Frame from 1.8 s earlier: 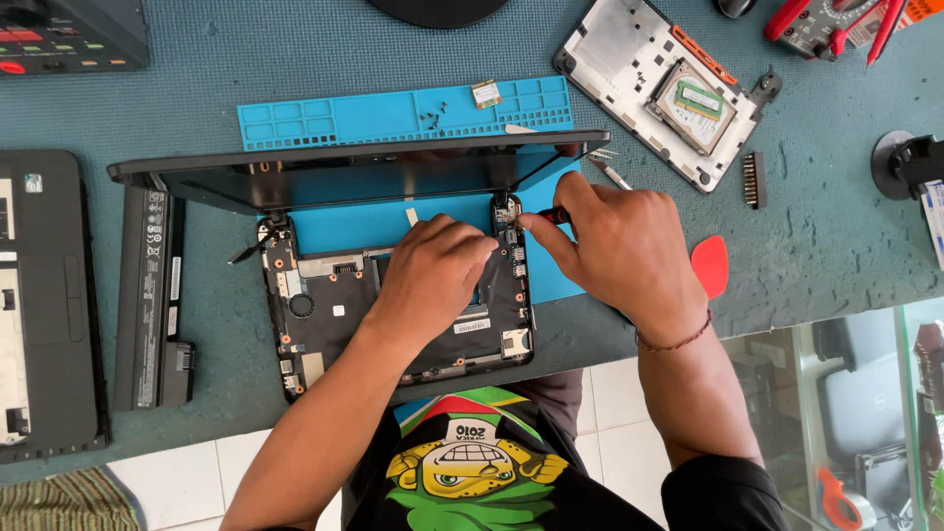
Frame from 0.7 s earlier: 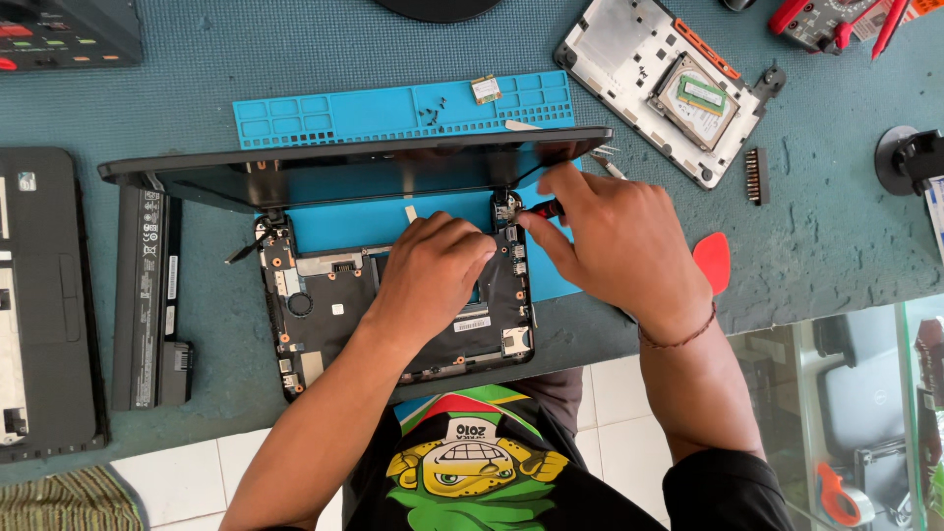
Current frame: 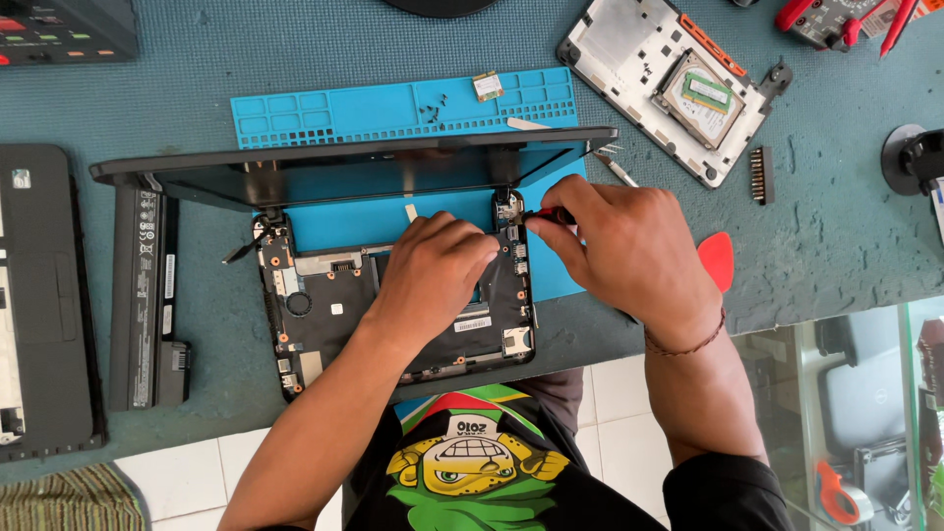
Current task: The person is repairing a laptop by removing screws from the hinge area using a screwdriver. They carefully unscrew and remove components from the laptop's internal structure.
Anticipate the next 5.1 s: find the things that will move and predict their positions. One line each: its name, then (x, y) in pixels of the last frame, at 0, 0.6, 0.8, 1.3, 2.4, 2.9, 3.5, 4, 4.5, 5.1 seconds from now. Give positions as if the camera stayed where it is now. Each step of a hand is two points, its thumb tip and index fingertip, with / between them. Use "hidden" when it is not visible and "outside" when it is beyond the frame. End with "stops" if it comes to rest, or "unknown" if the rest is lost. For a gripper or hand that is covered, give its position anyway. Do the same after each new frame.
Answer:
red and black screwdriver: (558, 217) (604, 221) (570, 250) (561, 257) (572, 223) (589, 221) (595, 224) (395, 276) (363, 242) (312, 226)
open black laptop with exposed chassis: (383, 251) (383, 251) (383, 251) (383, 251) (372, 257) (363, 261) (339, 274) (233, 310) (221, 307) (189, 309)
left hand: (494, 249)/(496, 247) (498, 246)/(490, 233) (507, 263)/(491, 245) (499, 266)/(485, 251) (252, 284)/(221, 275) (276, 281)/(279, 267) (302, 286)/(300, 266) (325, 286)/(303, 266) (339, 282)/(300, 248) (345, 282)/(306, 247)
right hand: (541, 221)/(555, 209) (653, 213)/(635, 219) (618, 244)/(595, 244) (607, 243)/(584, 254) (518, 235)/(551, 262) (538, 226)/(566, 260) (551, 215)/(567, 235) (413, 279)/(381, 255) (367, 251)/(395, 222) (312, 238)/(349, 202)

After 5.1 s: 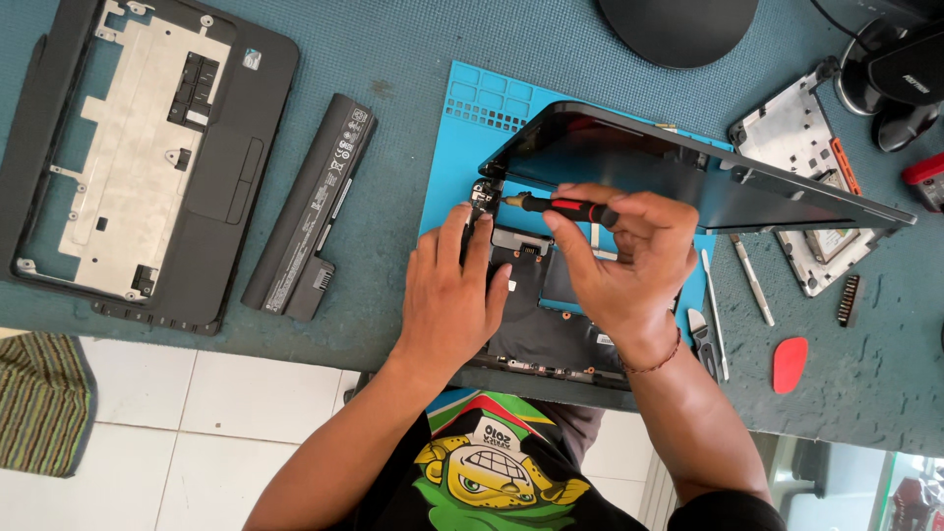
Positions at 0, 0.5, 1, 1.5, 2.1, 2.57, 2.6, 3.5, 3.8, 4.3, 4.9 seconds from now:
red and black screwdriver: (561, 208) (543, 199) (530, 198) (514, 199) (515, 207) (508, 213) (508, 214) (517, 207) stops
right hand: (549, 218)/(616, 201) (533, 214)/(589, 188) (521, 205)/(563, 183) (504, 204)/(533, 188) (518, 202)/(534, 203) (515, 222)/(526, 211) (513, 221)/(527, 212) (510, 230)/(521, 195) (519, 220)/(550, 201) (523, 225)/(524, 200) (518, 227)/(531, 195)

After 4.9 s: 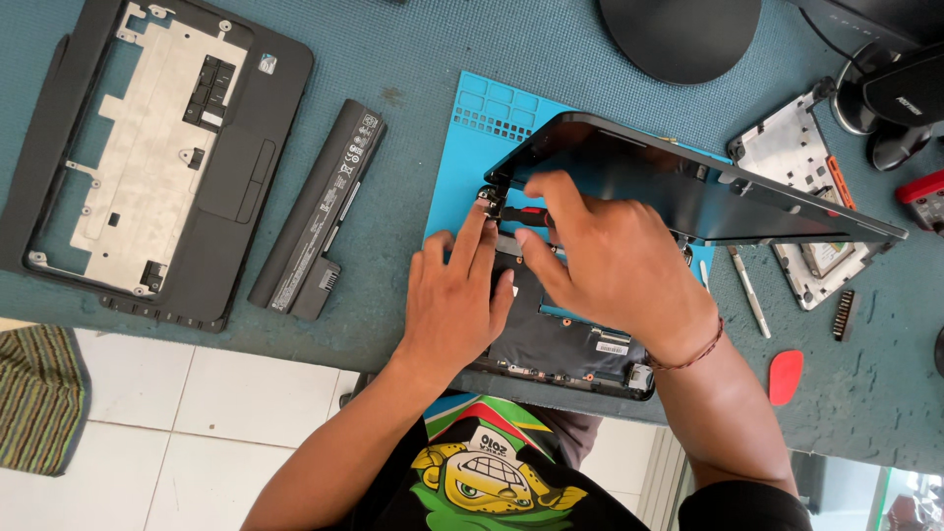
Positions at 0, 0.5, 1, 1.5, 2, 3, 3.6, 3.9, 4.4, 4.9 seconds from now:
right hand: (524, 234)/(537, 204) (521, 217)/(554, 205) (523, 234)/(518, 188) (518, 229)/(535, 214) (517, 227)/(539, 202) (510, 212)/(547, 203) (515, 223)/(534, 202) (519, 241)/(524, 216) (513, 229)/(526, 207) (514, 227)/(523, 207)

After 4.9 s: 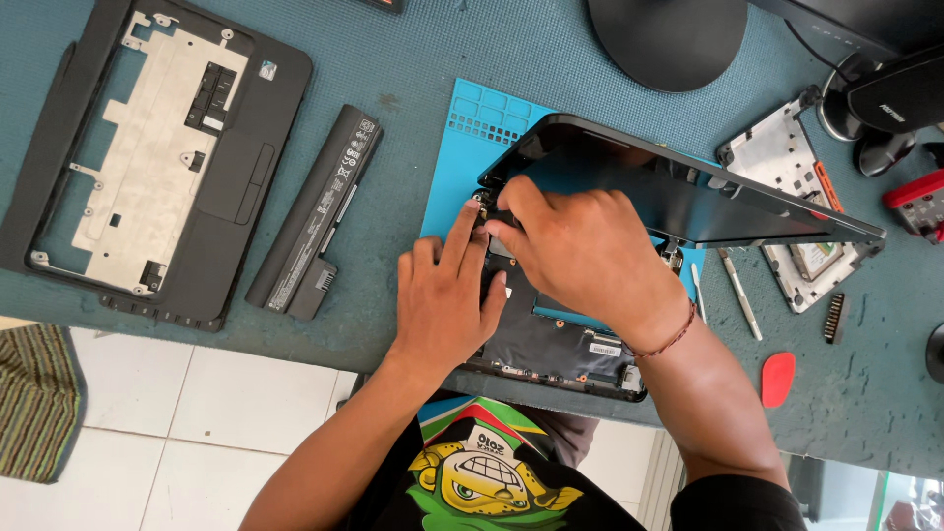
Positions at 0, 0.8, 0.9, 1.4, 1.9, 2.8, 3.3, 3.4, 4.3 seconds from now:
red and black screwdriver: (501, 217) (510, 221) (517, 220) (648, 329) (675, 325) (704, 304) (687, 321) (686, 319) hidden
left hand: (499, 276)/(480, 235) (497, 275)/(482, 235) (496, 274)/(483, 235) (483, 276)/(487, 222) (488, 275)/(490, 220) (488, 273)/(493, 214) (491, 274)/(495, 215) (491, 276)/(494, 214) (472, 235)/(473, 203)
right hand: (505, 227)/(513, 208) (510, 231)/(527, 211) (516, 231)/(529, 219) (658, 339)/(681, 339) (676, 335)/(677, 328) (700, 324)/(705, 315) (684, 337)/(692, 323) (681, 339)/(693, 324) (697, 252)/(715, 233)

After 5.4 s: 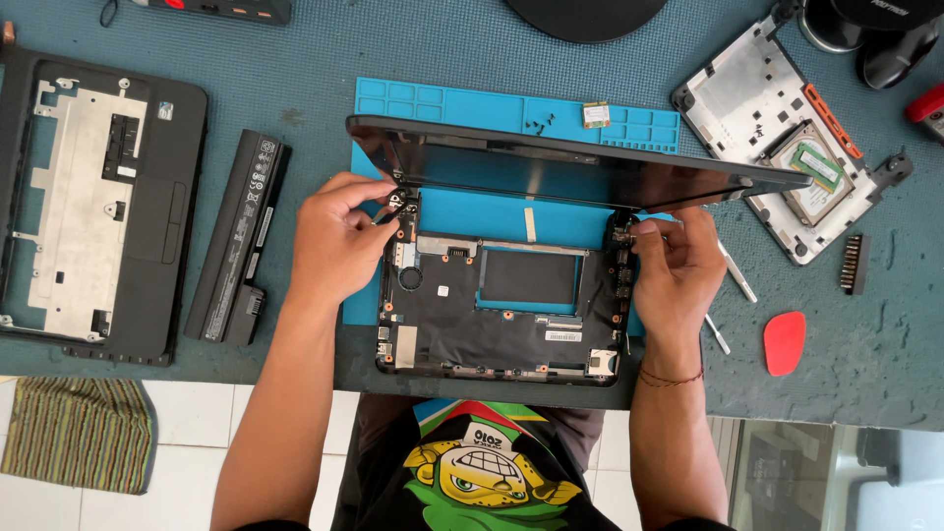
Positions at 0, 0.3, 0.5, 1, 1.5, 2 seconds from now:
left hand: (390, 219)/(390, 185) (381, 228)/(389, 184) (386, 226)/(385, 185) (386, 216)/(382, 192) (379, 213)/(365, 164) (382, 222)/(377, 212)

